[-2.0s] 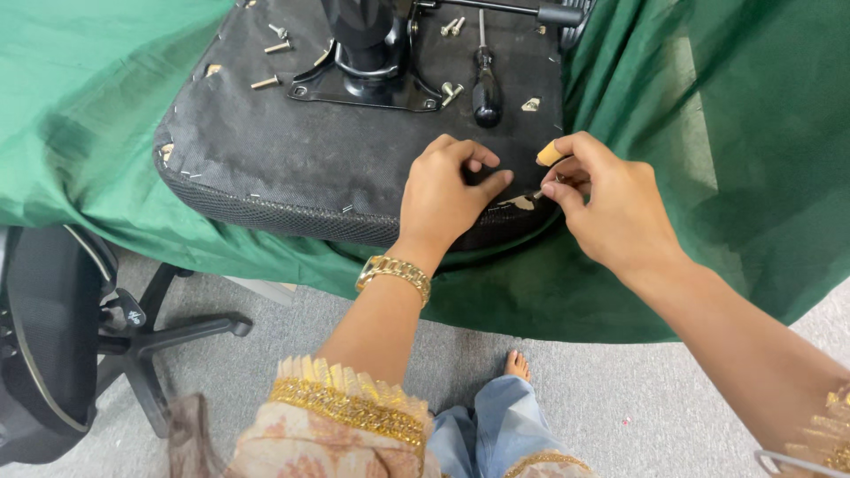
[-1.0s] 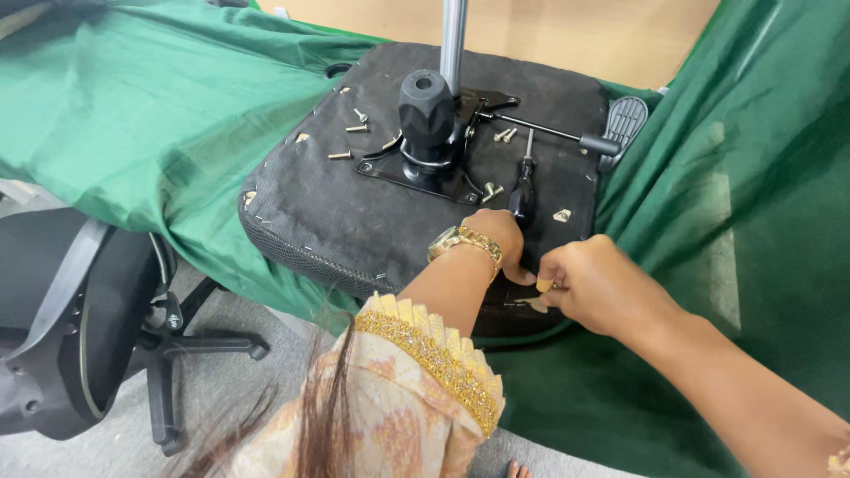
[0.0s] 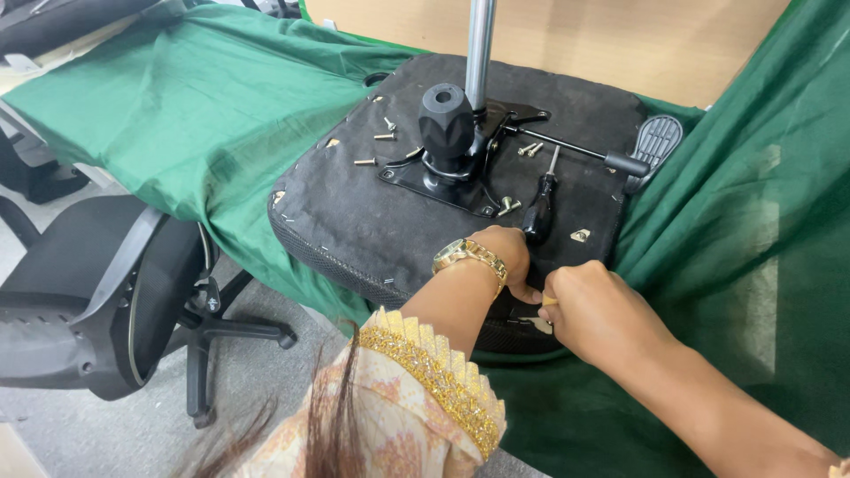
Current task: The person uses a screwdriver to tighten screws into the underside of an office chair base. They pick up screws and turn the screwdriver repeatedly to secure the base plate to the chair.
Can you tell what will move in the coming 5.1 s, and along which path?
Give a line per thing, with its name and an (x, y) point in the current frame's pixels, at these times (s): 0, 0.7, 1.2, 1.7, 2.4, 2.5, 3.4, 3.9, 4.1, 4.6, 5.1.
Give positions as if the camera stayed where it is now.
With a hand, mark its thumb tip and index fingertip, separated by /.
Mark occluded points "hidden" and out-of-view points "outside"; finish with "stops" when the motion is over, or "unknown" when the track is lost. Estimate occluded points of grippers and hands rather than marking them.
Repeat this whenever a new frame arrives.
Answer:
black-handled screwdriver: (545, 198) (545, 198) (545, 198) (548, 191) (553, 185) (591, 146) (633, 202) (626, 206) (625, 207) (639, 208) (650, 207)
silver screw: hidden (540, 296) (545, 301) (550, 307) (557, 312) (556, 312) (565, 316) (555, 309) stops
left hand: (532, 306)/(509, 260) (534, 309)/(531, 290) (564, 329)/(541, 299) (566, 331)/(554, 312) (571, 332)/(562, 304) (571, 330)/(558, 312) (564, 326)/(558, 313) stops
right hand: (550, 312)/(557, 309) (540, 306)/(559, 307) (528, 292)/(553, 298) (573, 254)/(519, 227) (545, 199)/(531, 165) (559, 172)/(576, 130) (622, 154)/(618, 188) (617, 159)/(622, 182) (620, 159)/(621, 176) (648, 155)/(657, 158) (669, 155)/(677, 153)

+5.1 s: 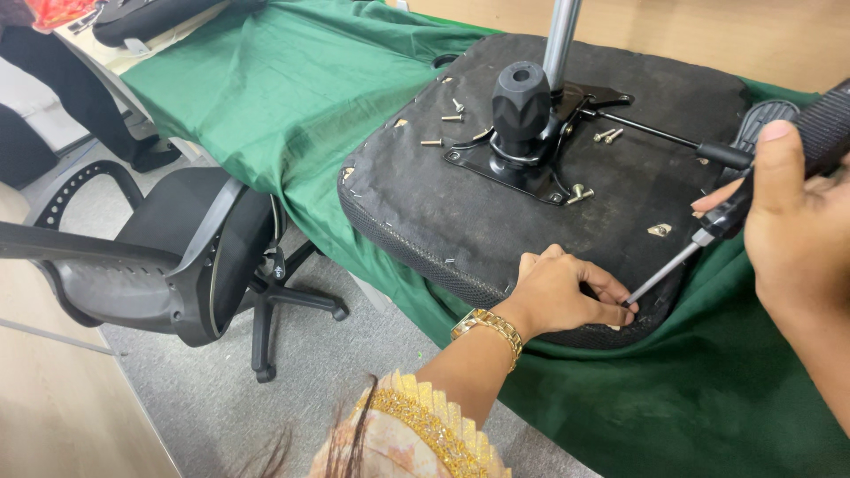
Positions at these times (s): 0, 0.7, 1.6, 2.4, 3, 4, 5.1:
black-handled screwdriver: (744, 199) (688, 197) (676, 208) (717, 201) (699, 193) (767, 226) (754, 220)
silver screw: (626, 307) (622, 308) (624, 314) (675, 305) (651, 283) (724, 307) (682, 305)
left hand: (630, 323)/(625, 306) (632, 322)/(614, 303) (621, 323)/(621, 307) (674, 164)/(781, 116) (709, 175)/(813, 115) (772, 237)/(837, 125) (790, 223)/(824, 110)
right hand: (779, 138)/(789, 136) (703, 170)/(736, 63) (657, 179)/(688, 111) (736, 119)/(711, 89) (715, 143)/(719, 115) (770, 199)/(741, 150) (794, 188)/(762, 132)

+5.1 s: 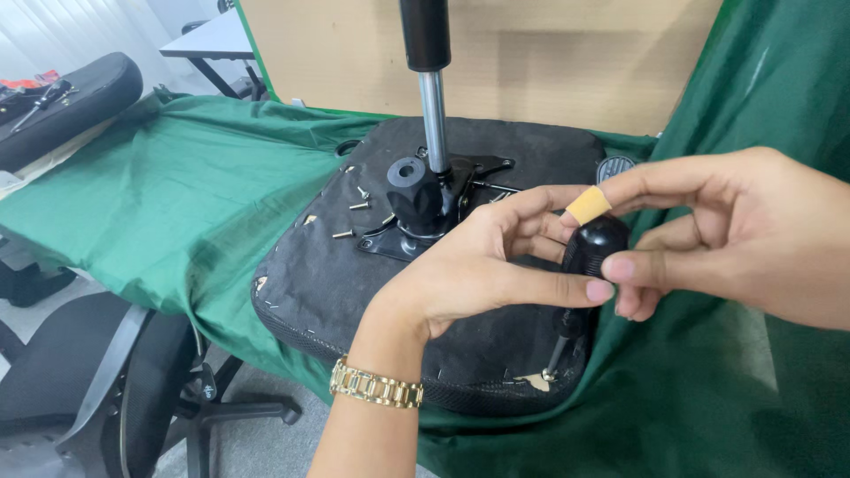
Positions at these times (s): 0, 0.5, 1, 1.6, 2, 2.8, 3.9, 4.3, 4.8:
black-handled screwdriver: (579, 295) (561, 295) (562, 293) (564, 300) (565, 310) (550, 300) (572, 288) (574, 298) (560, 291)
silver screw: (549, 376) (534, 375) (533, 378) (524, 389) (522, 388) (521, 385) (530, 380) (526, 377) (531, 366)
left hand: (593, 302)/(603, 201) (591, 307)/(613, 211) (580, 290)/(599, 190) (564, 299)/(591, 196) (543, 323)/(586, 236) (532, 306)/(548, 201) (566, 279)/(589, 170) (579, 280)/(615, 177) (569, 277)/(604, 173)
right hand: (598, 265)/(573, 218) (570, 270)/(572, 231) (586, 261)/(575, 219) (569, 267)/(579, 229) (598, 286)/(570, 245) (584, 254)/(553, 221) (599, 232)/(585, 204) (606, 258)/(594, 224) (563, 254)/(572, 224)

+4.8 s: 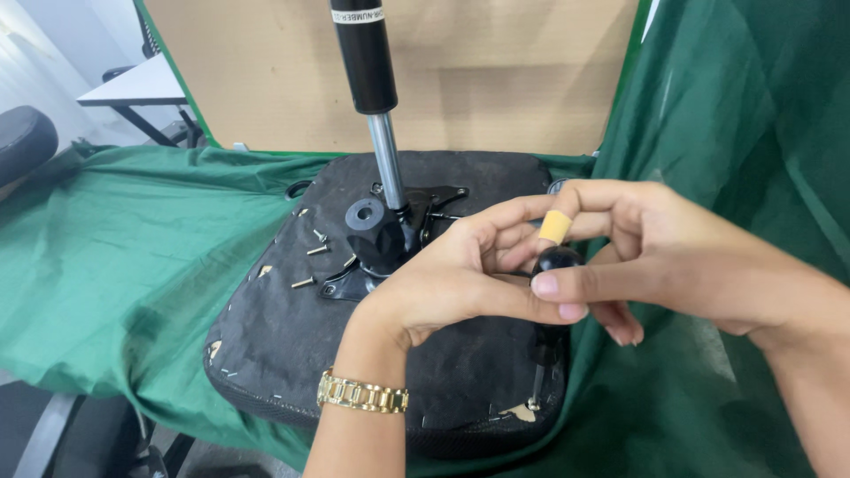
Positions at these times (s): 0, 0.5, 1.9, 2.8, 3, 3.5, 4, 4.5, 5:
black-handled screwdriver: (550, 324) (548, 322) (529, 328) (527, 337) (536, 333) (541, 329) (549, 312) (553, 311) (556, 313)
silver screw: (533, 405) (529, 406) (514, 407) (513, 418) (513, 425) (517, 429) (520, 421) stops
left hand: (560, 312)/(574, 206) (545, 310)/(582, 212) (547, 319)/(563, 223) (542, 329)/(563, 236) (536, 330)/(566, 227) (553, 358)/(561, 279) (558, 335)/(550, 269) (573, 335)/(550, 236) (572, 331)/(557, 239)
right hand: (548, 287)/(551, 255) (548, 290)/(542, 260) (542, 275)/(514, 259) (522, 295)/(527, 263) (540, 275)/(530, 255) (572, 278)/(537, 249) (578, 281)/(555, 235) (578, 256)/(552, 218) (580, 261)/(561, 228)

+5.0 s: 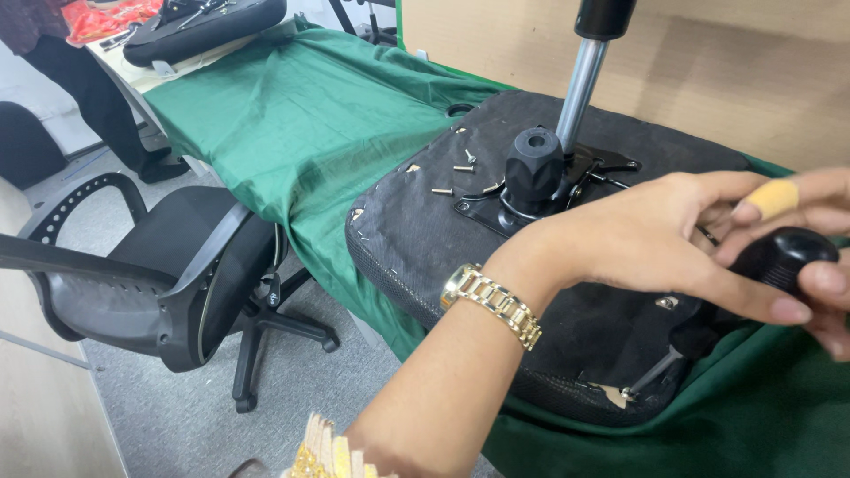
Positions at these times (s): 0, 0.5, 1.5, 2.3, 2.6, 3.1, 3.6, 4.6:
silver screw: (627, 394) (628, 394) (641, 392) (650, 375) (641, 373) (637, 373) (638, 380) (644, 383)
left hand: (785, 319)/(787, 226) (782, 312)/(807, 212) (767, 306)/(824, 198) (752, 300)/(818, 221) (746, 296)/(818, 215) (758, 305)/(802, 229) (760, 309)/(797, 235) (768, 296)/(827, 184)
right hand: (764, 277)/(752, 233) (782, 258)/(757, 213) (801, 274)/(768, 220) (741, 241)/(767, 215) (785, 269)/(772, 228) (788, 273)/(774, 217) (784, 267)/(768, 221) (787, 255)/(762, 218)

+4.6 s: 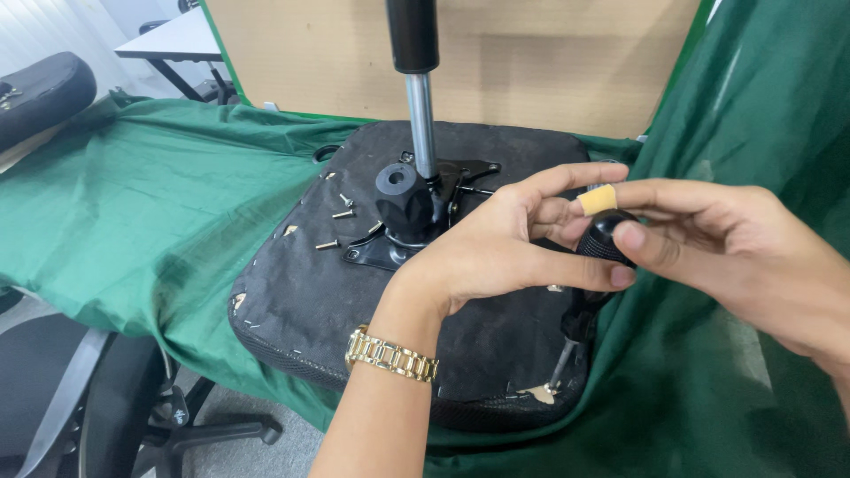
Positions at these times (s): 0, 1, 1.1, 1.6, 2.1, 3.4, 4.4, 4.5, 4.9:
black-handled screwdriver: (586, 295) (588, 306) (590, 306) (592, 308) (589, 304) (581, 301) (578, 288) (576, 287) (570, 287)
silver screw: (551, 388) (547, 393) (548, 392) (547, 390) (547, 389) (544, 392) (538, 376) (538, 376) (541, 386)
left hand: (610, 287)/(625, 175) (605, 307)/(624, 196) (610, 312)/(625, 205) (605, 319)/(605, 217) (616, 327)/(614, 233) (596, 285)/(612, 197) (577, 271)/(625, 190) (578, 274)/(624, 201) (575, 279)/(622, 208)
right hand: (619, 237)/(595, 207) (628, 240)/(600, 216) (640, 240)/(606, 214) (654, 243)/(604, 225) (645, 240)/(612, 218) (628, 237)/(596, 213) (624, 248)/(585, 209) (619, 245)/(600, 205) (603, 236)/(573, 203)

